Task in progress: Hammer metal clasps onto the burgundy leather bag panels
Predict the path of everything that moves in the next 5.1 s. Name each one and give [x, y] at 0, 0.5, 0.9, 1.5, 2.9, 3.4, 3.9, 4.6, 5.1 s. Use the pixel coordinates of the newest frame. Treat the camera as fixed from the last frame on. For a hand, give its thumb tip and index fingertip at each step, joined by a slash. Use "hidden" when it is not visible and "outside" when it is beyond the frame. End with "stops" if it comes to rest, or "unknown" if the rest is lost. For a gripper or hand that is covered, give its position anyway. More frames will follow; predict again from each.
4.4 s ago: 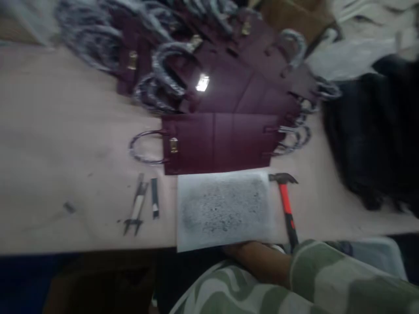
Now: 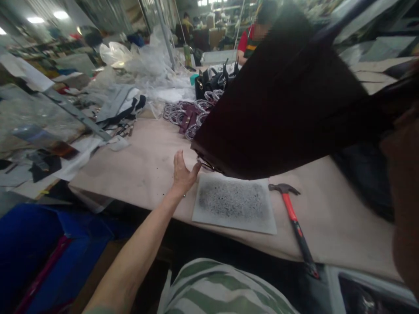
burgundy leather bag panel with handles: hidden [223, 164] [223, 166] [222, 169] [223, 173] stops
long flat metal punch: hidden [175, 187] [175, 187] [175, 187] [175, 187] [171, 188] [188, 197] [192, 198] [193, 198]
left hand: [200, 164]/[185, 150] [202, 196]/[199, 202] unknown

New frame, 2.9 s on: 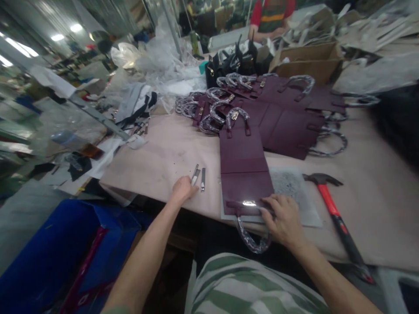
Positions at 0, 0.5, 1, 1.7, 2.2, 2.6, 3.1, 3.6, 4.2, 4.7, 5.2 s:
long flat metal punch: [194, 180] [191, 183] [211, 192] [216, 192] [216, 193] [217, 194] [220, 197] [220, 196] [220, 195] stops
left hand: [196, 188]/[192, 185] [196, 188]/[191, 189] [221, 200]/[219, 195] [224, 202]/[223, 197] [223, 202]/[223, 198] [224, 202]/[223, 199] [227, 204]/[227, 200] [226, 202]/[227, 199] [226, 201]/[226, 198] [224, 199]/[224, 197] [227, 199]/[227, 197]
right hand: [264, 208]/[264, 201] [264, 208]/[264, 201] [263, 207]/[263, 201] [263, 207]/[262, 199] [263, 208]/[262, 200] [263, 207]/[263, 200] [263, 208]/[263, 200] [273, 209]/[272, 201] [255, 220]/[248, 214] [239, 226]/[233, 211] [240, 227]/[235, 210]

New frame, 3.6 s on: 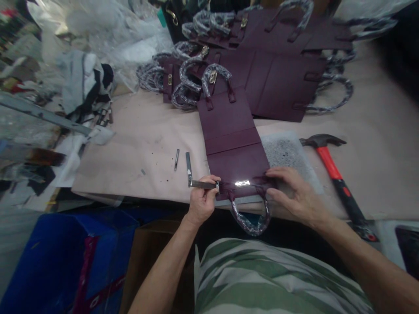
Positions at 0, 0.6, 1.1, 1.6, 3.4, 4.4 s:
long flat metal punch: [204, 185] [204, 184] [201, 182] [205, 182] [221, 183] [212, 190]
claw hammer with red and black handle: [336, 178] [336, 178] [336, 178] [336, 178] [302, 188] [337, 178]
left hand: [216, 188]/[216, 185] [215, 187]/[215, 184] [212, 185]/[212, 182] [215, 185]/[216, 183] [222, 190]/[226, 186] [222, 191]/[222, 186]
right hand: [270, 187]/[268, 177] [251, 204]/[242, 197] [234, 210]/[226, 194] [235, 211]/[228, 193] [310, 211]/[309, 222] [276, 188]/[271, 186]

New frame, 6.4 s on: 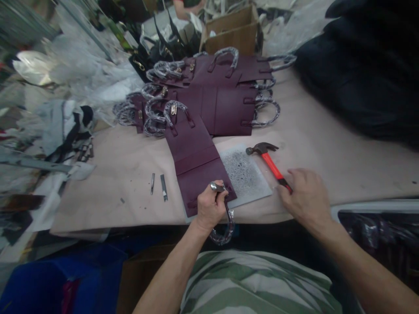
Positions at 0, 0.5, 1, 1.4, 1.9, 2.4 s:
long flat metal punch: [218, 188] [224, 186] [225, 186] [225, 185] [204, 182] [142, 190]
claw hammer with red and black handle: [280, 179] [299, 163] [304, 193] [282, 169] [283, 177] [283, 177]
left hand: [222, 191]/[225, 186] [224, 192]/[228, 187] [225, 192]/[227, 191] [225, 192]/[227, 192] [211, 185]/[213, 182] [142, 196]/[143, 200]
right hand: [280, 186]/[281, 178] [287, 175]/[292, 188] [293, 212]/[310, 218] [283, 173]/[290, 184] [229, 199]/[226, 196] [230, 199]/[225, 196]

